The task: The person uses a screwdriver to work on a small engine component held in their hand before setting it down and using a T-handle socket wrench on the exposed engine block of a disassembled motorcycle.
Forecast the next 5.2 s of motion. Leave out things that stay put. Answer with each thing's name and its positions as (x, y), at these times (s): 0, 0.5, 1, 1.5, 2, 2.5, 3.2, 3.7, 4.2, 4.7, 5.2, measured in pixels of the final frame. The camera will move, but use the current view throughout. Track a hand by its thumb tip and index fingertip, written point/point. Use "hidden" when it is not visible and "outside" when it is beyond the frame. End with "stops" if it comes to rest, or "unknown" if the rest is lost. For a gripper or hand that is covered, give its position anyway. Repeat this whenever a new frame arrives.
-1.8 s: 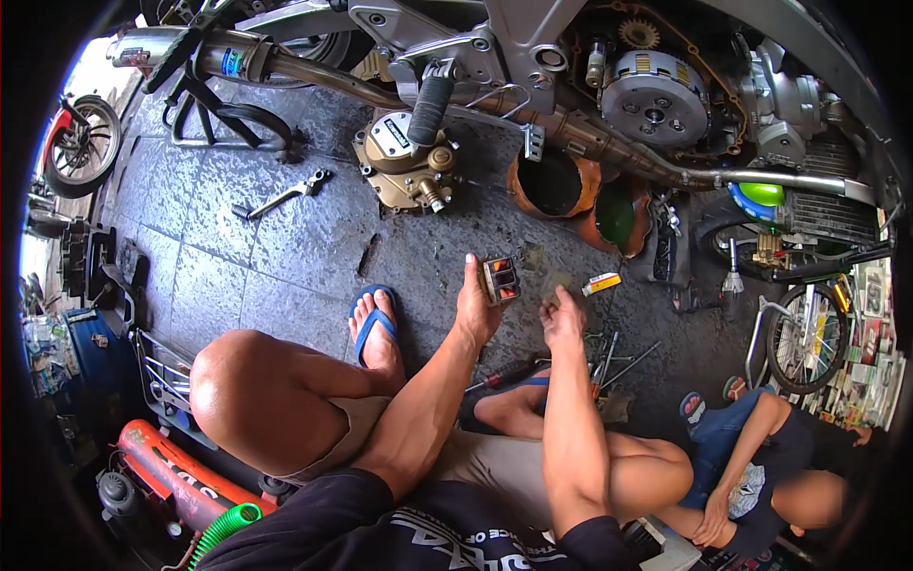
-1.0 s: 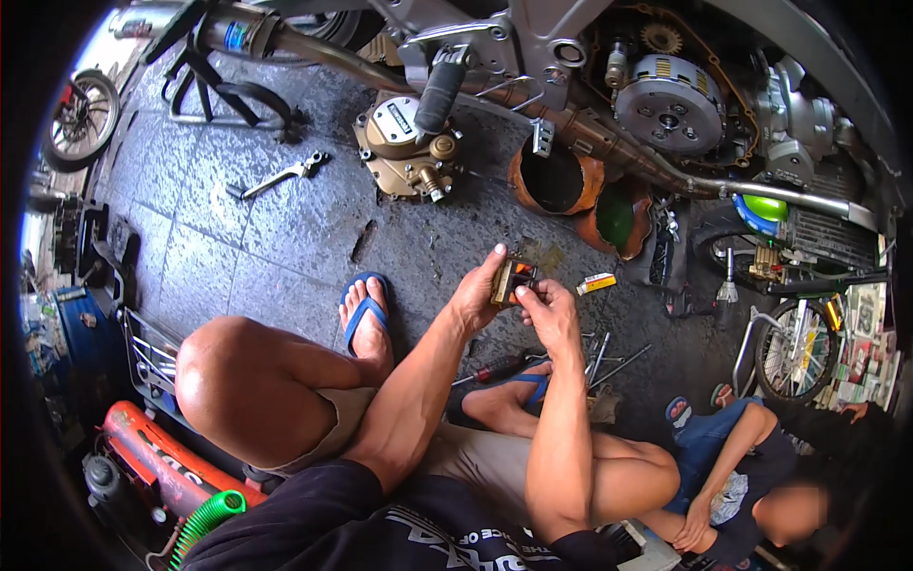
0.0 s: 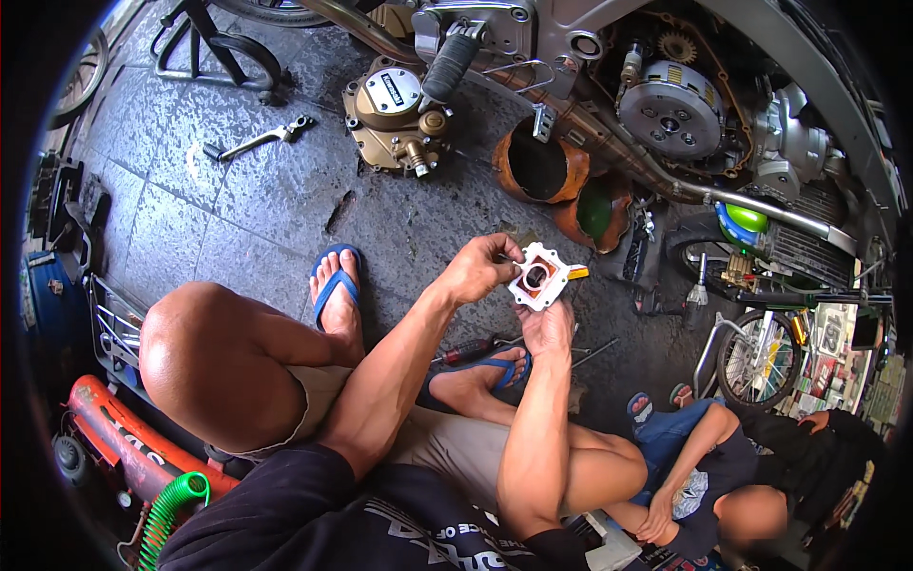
reed valve block: (539, 277) (511, 267) (514, 272) (520, 276) (515, 281) (490, 287) (637, 251) (644, 269) hidden hidden hidden
left hand: (518, 272)/(520, 263) (490, 220)/(530, 246) (486, 226)/(522, 247) (524, 269)/(532, 255) (520, 273)/(525, 267) (482, 272)/(488, 279) (453, 264)/(450, 262) (477, 249)/(465, 255) (580, 167)/(558, 170) (503, 223)/(496, 203) (536, 303)/(524, 290)
right hand: (548, 277)/(540, 266) (525, 284)/(526, 277) (533, 282)/(533, 271) (530, 284)/(528, 274) (521, 291)/(518, 282) (488, 291)/(492, 292) (634, 250)/(635, 258) (643, 278)/(647, 271) (660, 303)/(662, 302) (576, 387)/(567, 388) (593, 394)/(577, 394)

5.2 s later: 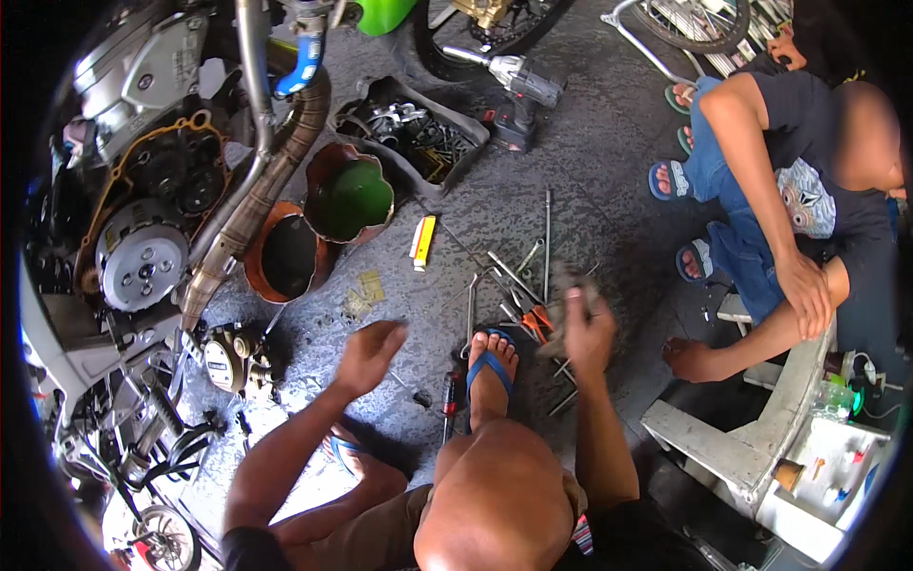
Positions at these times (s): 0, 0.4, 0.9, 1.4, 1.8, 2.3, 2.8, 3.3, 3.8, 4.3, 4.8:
dirty rag: (573, 307) (520, 308) (519, 327) (476, 312) (585, 299) (601, 299) stops
long T-handle socket wrench: (548, 243) (548, 243) (548, 243) (548, 243) (548, 243) (548, 243) (547, 247) (560, 254) (552, 263) (422, 262) (403, 322)
red and black screwdriver: (449, 400) (449, 400) (449, 400) (449, 400) (449, 400) (449, 400) (454, 402) (459, 297) (473, 317) (455, 354) (426, 415)
left hand: (405, 333)/(402, 325) (513, 324)/(519, 319) (407, 300)/(492, 282) (456, 308)/(485, 309) (504, 325)/(514, 346) (463, 329)/(461, 336) (461, 393)/(442, 384) (483, 292)/(456, 291) (496, 299)/(491, 309) (454, 250)/(475, 262) (374, 242)/(423, 268)
right hand: (574, 290)/(571, 301) (539, 295)/(523, 301) (549, 289)/(530, 290) (474, 332)/(476, 315) (581, 296)/(594, 283) (550, 293)/(561, 290) (544, 298)/(558, 303) (559, 278)/(568, 280) (559, 268)/(563, 273) (526, 304)/(521, 286) (536, 360)/(515, 338)

